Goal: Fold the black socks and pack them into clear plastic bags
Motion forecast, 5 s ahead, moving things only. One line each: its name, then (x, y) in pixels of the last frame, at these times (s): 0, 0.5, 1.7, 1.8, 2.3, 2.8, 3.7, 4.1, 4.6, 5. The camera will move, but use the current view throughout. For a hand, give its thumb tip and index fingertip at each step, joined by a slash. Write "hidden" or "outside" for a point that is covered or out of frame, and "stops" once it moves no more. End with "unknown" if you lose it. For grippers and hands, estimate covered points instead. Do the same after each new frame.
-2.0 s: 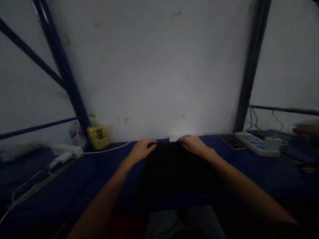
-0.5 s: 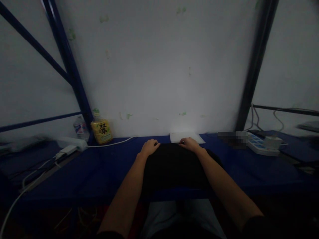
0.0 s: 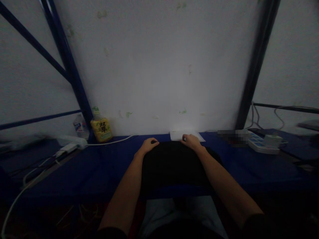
black sock: (172, 151) (171, 149) (184, 160) (184, 160) (175, 158) (166, 160) (164, 166) (169, 160) (170, 141) (191, 127)
left hand: (159, 143)/(158, 142) (155, 142)/(157, 140) (154, 181)/(160, 176) (154, 178)/(160, 172) (154, 176)/(159, 170) (153, 177)/(158, 171) (150, 172)/(155, 167) (153, 175)/(157, 172) (153, 167)/(154, 169) (179, 139)/(181, 138)
right hand: (181, 141)/(184, 140) (182, 137)/(182, 138) (211, 154)/(210, 153) (217, 153)/(218, 155) (182, 144)/(184, 146) (184, 157)/(173, 157) (171, 163)/(160, 165) (194, 158)/(177, 159) (176, 144)/(172, 142) (195, 125)/(194, 126)

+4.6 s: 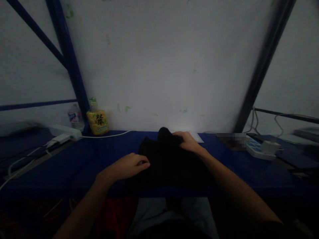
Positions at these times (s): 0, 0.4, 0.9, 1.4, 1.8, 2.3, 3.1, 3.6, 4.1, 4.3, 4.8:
black sock: (169, 140) (191, 127) (199, 124) (199, 122) (185, 123) (166, 143) (168, 147) (169, 149) (169, 139) (165, 137) hidden
clear plastic bag: (193, 136) (188, 138) (190, 137) (188, 135) (181, 139) (159, 141) (174, 142) (171, 144) (170, 136) stops
left hand: (150, 165)/(151, 167) (178, 138)/(180, 137) (180, 136)/(178, 137) (175, 131)/(177, 132) (168, 144)/(178, 145) (163, 153)/(169, 143) (170, 150)/(188, 140) (164, 148)/(179, 142) (162, 139)/(166, 133) (158, 136)/(159, 134) (160, 134)/(160, 135)
right hand: (175, 143)/(171, 140) (195, 126)/(194, 127) (202, 122)/(202, 123) (203, 121)/(203, 121) (187, 124)/(187, 127) (175, 152)/(166, 145) unknown

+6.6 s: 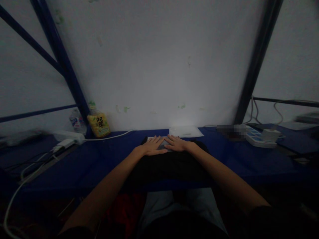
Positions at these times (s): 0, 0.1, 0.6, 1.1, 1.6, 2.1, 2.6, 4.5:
black sock: (163, 145) (164, 146) (164, 131) (154, 133) (151, 133) stops
black sock: hidden hidden hidden (166, 150) (165, 147) (168, 156) (173, 155) (162, 155)
clear plastic bag: (162, 143) (163, 144) (165, 131) (154, 132) (150, 132) stops
left hand: (166, 153)/(165, 139) (165, 154)/(164, 138) (151, 134)/(159, 129) (151, 138)/(151, 132) (149, 139)/(148, 138) (140, 167)/(155, 157) (138, 160)/(145, 153) (137, 160)/(140, 151)

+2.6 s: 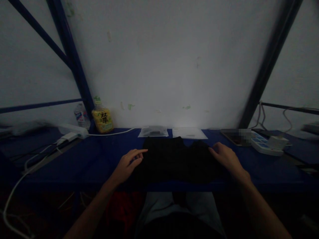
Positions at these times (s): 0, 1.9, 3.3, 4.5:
black sock: (177, 156) (165, 155) (191, 127) (179, 146)
clear plastic bag: (189, 133) (189, 133) hidden (170, 138)
left hand: (142, 158)/(149, 152) (141, 159)/(144, 150) (184, 131)/(182, 132) (177, 152)/(184, 140)
right hand: (209, 148)/(211, 149) (172, 151)/(172, 154) (194, 125)/(192, 127) (190, 155)/(181, 152)

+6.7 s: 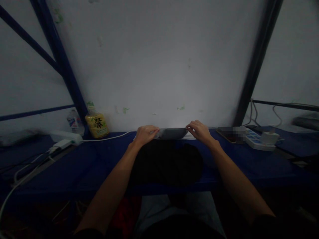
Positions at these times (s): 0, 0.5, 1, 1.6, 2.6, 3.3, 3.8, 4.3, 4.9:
black sock: (172, 134) (171, 146) (172, 149) (173, 147) (153, 129) stops
black sock: hidden hidden hidden hidden (171, 155) (166, 145) (172, 159) (178, 157) (163, 159)
clear plastic bag: (172, 133) (171, 145) (171, 147) (173, 145) (152, 130) (149, 131) stops
left hand: (159, 130)/(160, 130) (169, 140)/(169, 133) (173, 146)/(171, 139) (170, 153)/(175, 146) (151, 138)/(152, 135) (148, 138)/(150, 137) (148, 182)/(150, 184) (149, 169)/(151, 170) (138, 160)/(143, 160)
right hand: (188, 129)/(187, 129) (176, 138)/(174, 132) (173, 146)/(170, 143) (173, 144)/(171, 137) unknown

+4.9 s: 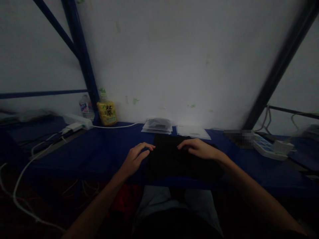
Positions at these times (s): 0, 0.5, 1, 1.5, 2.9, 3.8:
black sock: (170, 153) (184, 152) (172, 153) (176, 151) (191, 120) (193, 144)
clear plastic bag: (193, 131) (193, 131) (193, 131) (193, 131) (192, 139) (178, 137)
left hand: (149, 151)/(153, 152) (148, 149)/(152, 150) (152, 153)/(155, 151) (158, 157)/(162, 157) (191, 148)/(196, 148) (186, 150)/(190, 149)
right hand: (191, 152)/(179, 152) (210, 145)/(203, 146) (182, 153)/(172, 152) (200, 156)/(183, 155) (191, 123)/(191, 122) (200, 154)/(194, 146)

